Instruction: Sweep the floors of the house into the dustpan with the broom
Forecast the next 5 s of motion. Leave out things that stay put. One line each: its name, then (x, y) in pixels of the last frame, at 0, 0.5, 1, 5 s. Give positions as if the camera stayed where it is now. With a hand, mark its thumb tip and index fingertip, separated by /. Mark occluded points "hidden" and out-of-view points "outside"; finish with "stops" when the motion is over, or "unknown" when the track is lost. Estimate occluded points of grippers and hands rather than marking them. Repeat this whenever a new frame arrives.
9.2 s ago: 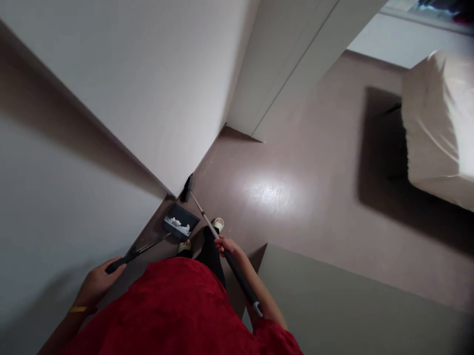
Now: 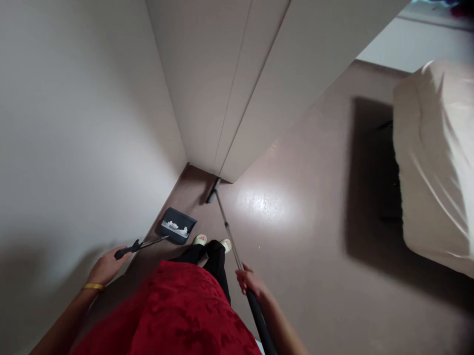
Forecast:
long-handled black broom: hidden (233, 230) (286, 292) (302, 226)
long-handled dark dustpan: (175, 228) (184, 228) (207, 229) (383, 246)
left hand: (128, 251)/(127, 248) (136, 249)/(132, 246) (162, 233)/(156, 227) (410, 246)/(396, 239)

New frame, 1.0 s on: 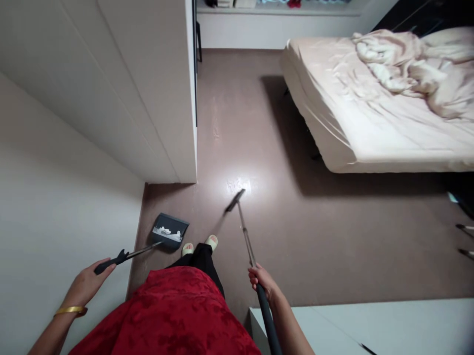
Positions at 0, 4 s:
long-handled black broom: (250, 249) (246, 190)
long-handled dark dustpan: (167, 234) (295, 178)
left hand: (113, 262)/(109, 259) (308, 170)/(302, 169)
right hand: (248, 268)/(251, 264) (225, 184)/(230, 185)

